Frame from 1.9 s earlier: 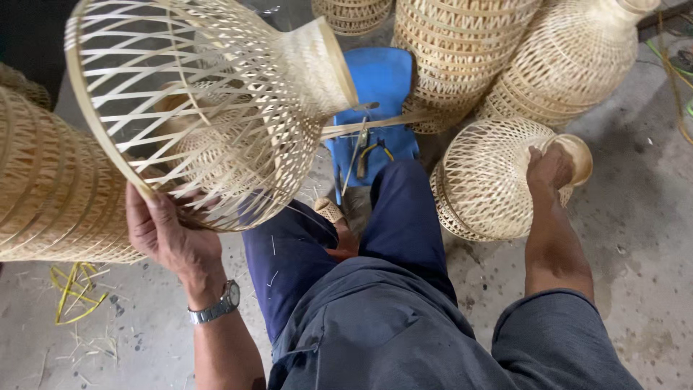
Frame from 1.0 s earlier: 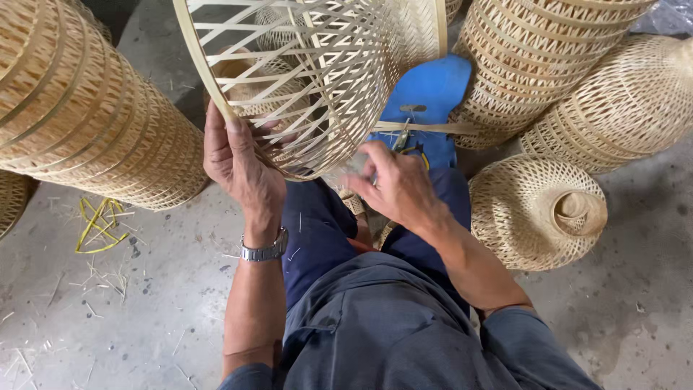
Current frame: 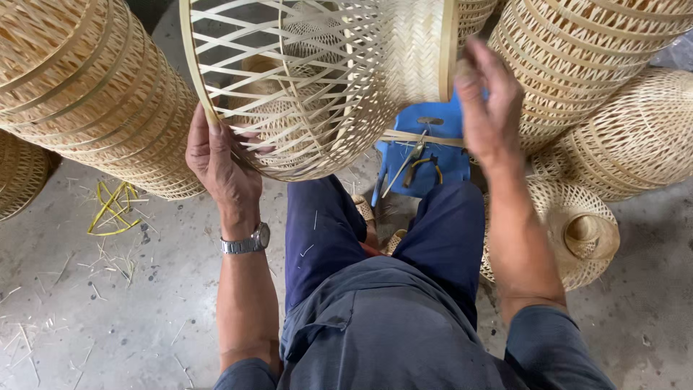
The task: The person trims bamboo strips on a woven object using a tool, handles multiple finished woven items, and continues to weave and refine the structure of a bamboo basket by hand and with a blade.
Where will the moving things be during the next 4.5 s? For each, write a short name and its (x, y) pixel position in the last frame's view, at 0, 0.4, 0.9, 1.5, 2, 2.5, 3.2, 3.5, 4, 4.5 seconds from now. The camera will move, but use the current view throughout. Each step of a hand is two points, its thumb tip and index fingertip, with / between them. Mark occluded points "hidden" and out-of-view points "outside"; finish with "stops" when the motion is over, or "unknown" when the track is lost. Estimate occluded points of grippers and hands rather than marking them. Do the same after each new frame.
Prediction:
open-weave bamboo lampshade basket: (316, 76) (314, 72) (312, 73) (308, 68) (306, 65) (307, 64) (305, 60) (308, 65) (352, 101) (346, 112)
left hand: (217, 123)/(211, 94) (231, 136)/(220, 102) (234, 142)/(218, 109) (228, 135)/(209, 103) (230, 138)/(210, 107) (230, 139)/(211, 106) (233, 144)/(213, 112) (227, 138)/(214, 105) (245, 134)/(298, 96) (258, 123)/(307, 91)
right hand: (464, 76)/(473, 41) (330, 118)/(338, 107) (319, 120)/(324, 104) (316, 134)/(333, 108) (317, 139)/(333, 117) (317, 140)/(330, 112) (313, 145)/(328, 116) (447, 45)/(495, 7) outside/(458, 14) (427, 3)/(439, 32)

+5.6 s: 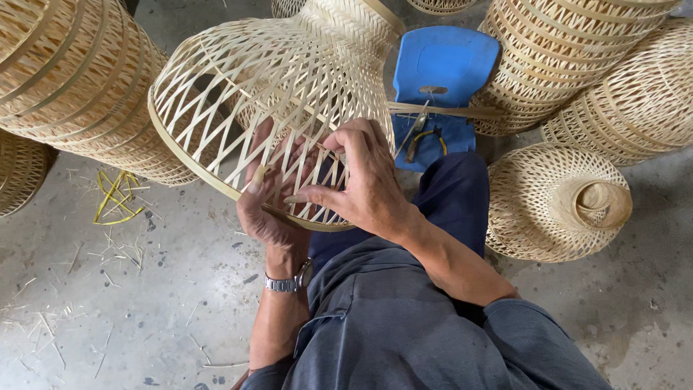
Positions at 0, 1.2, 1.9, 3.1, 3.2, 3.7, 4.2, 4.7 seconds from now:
open-weave bamboo lampshade basket: (276, 114) (305, 124) (340, 130) (322, 42) (334, 42) (346, 39) stops
left hand: (264, 178)/(268, 127) (297, 198)/(295, 144) (332, 220)/(322, 150) (254, 104)/(213, 79) (280, 97)/(188, 67) (278, 101)/(174, 54) (281, 112)/(176, 61) (301, 107)/(192, 68)
right hand: (295, 200)/(330, 142) (301, 186)/(322, 138) (424, 17)/(448, 29) (437, 13)/(444, 28) (426, 27)/(437, 37) (412, 84)/(436, 80) (417, 98)/(441, 99) (415, 127)/(426, 125)

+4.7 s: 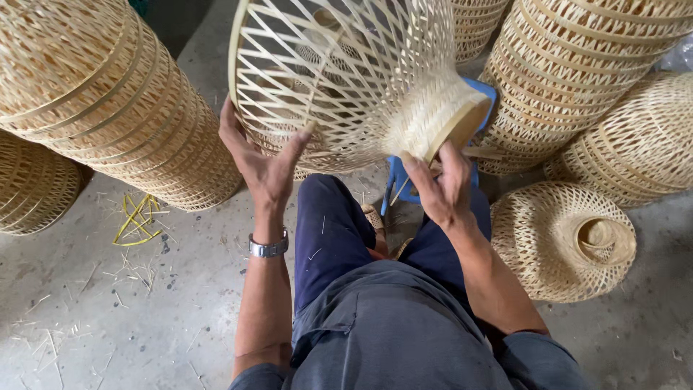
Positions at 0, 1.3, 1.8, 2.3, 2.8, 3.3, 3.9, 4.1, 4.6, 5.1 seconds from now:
open-weave bamboo lampshade basket: (349, 78) (358, 81) (369, 79) (362, 73) (345, 67) (356, 61) (359, 79) (373, 78) (380, 79) (362, 69)
left hand: (312, 133)/(225, 99) (299, 124)/(215, 58) (312, 118)/(235, 49) (305, 117)/(223, 51) (222, 84)/(229, 81) (240, 104)/(245, 98) (239, 98)/(243, 81) (250, 99)/(253, 81) (268, 110)/(272, 83) (300, 123)/(301, 95)
right hand: (410, 153)/(420, 152) (402, 163)/(410, 164) (403, 164)/(410, 160) (403, 165)/(411, 165) (403, 159)/(412, 156) (444, 119)/(439, 133) (453, 122)/(448, 121) (468, 124)/(464, 118) (497, 115)/(506, 103) (331, 132)/(331, 113)

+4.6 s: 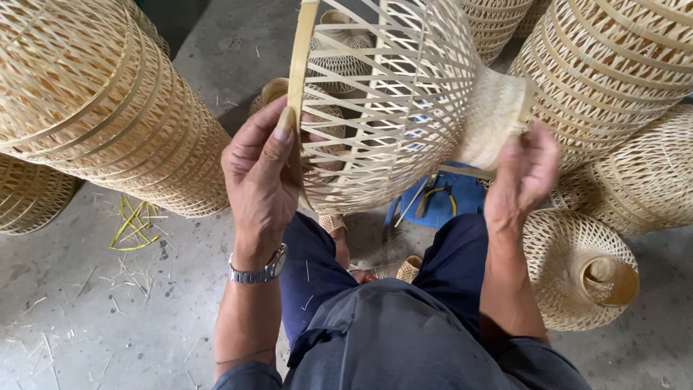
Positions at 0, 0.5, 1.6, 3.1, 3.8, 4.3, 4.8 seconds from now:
open-weave bamboo lampshade basket: (398, 100) (382, 91) (388, 92) (374, 89) (376, 91) (371, 92) (375, 96)
left hand: (285, 126)/(291, 99) (316, 140)/(318, 111) (307, 139)/(312, 111) (268, 148)/(250, 102) (259, 139)/(243, 111) (256, 138)/(243, 115) (256, 124)/(256, 107)
right hand: (514, 141)/(523, 129) (347, 151)/(349, 134) (337, 145)/(334, 131) (469, 128)/(484, 106) (472, 136)/(488, 117) (478, 131)/(482, 130) (469, 126)/(471, 117)

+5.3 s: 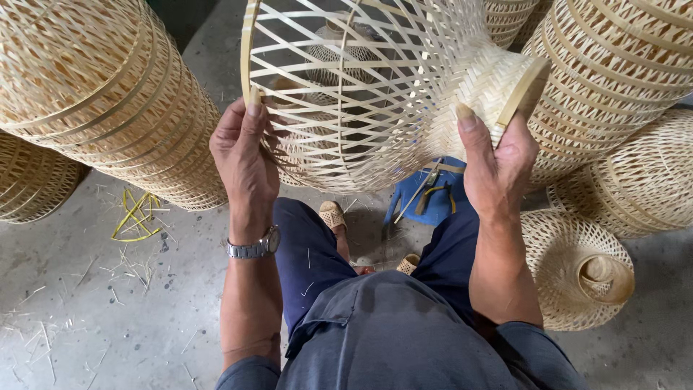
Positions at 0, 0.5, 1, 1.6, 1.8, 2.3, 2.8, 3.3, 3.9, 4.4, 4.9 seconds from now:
open-weave bamboo lampshade basket: (379, 92) (374, 81) (263, 106) (268, 111) (282, 110) (307, 77) (326, 67) (325, 67) (325, 68) (333, 65) (351, 68)
wooden-handled knife: (426, 193) (426, 193) (426, 193) (426, 193) (426, 193) (426, 193) (426, 193) (426, 193) (429, 194) (434, 212) (499, 234)
yellow-handled pliers: (442, 194) (442, 194) (442, 194) (442, 194) (442, 194) (442, 194) (442, 194) (451, 194) (468, 202) stops
left hand: (253, 109)/(259, 99) (253, 108)/(259, 98) (189, 99)/(178, 82) (207, 126)/(212, 136) (222, 134)/(218, 125) (261, 129)/(256, 118) (269, 122)/(264, 115) (271, 123)/(267, 116) (267, 126)/(264, 119) (264, 121)/(259, 109) (248, 110)/(241, 91)
right hand: (467, 116)/(477, 97) (472, 109)/(474, 97) (430, 149)/(431, 143) (407, 234)/(413, 235) (420, 217)/(425, 215) (418, 207)/(428, 204) (423, 202)/(429, 201) (425, 195)/(435, 188) (423, 202)/(431, 198) (426, 210)/(425, 214) (495, 230)/(480, 226)

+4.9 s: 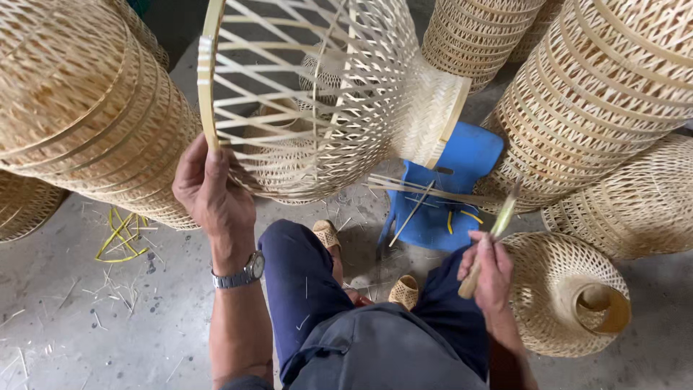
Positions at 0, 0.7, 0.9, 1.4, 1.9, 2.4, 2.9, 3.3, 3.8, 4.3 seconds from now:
open-weave bamboo lampshade basket: (323, 95) (296, 125) (289, 127) (284, 143) (282, 153) (298, 163) (283, 138) (302, 144) (331, 139) (316, 153)
wooden-handled knife: (489, 242) (442, 177) (437, 152) (456, 140) (530, 159) (572, 136) (491, 174) (470, 151) (508, 77) (484, 69)
left hand: (215, 151)/(206, 129) (159, 171)/(148, 143) (155, 187)/(140, 159) (155, 206)/(144, 183) (153, 223)/(141, 199) (174, 206)/(164, 183) (155, 196)/(144, 173) (168, 187)/(164, 166) (223, 189)/(175, 163) (194, 185)/(180, 178)
right hand: (484, 242)/(470, 238) (436, 212)/(423, 173) (421, 199)/(405, 157) (359, 182)/(349, 110) (344, 184)/(297, 142) (423, 67)/(405, 54) (461, 145)/(461, 121) (416, 146)/(443, 143) (452, 107)/(484, 109) (429, 110)/(469, 101)

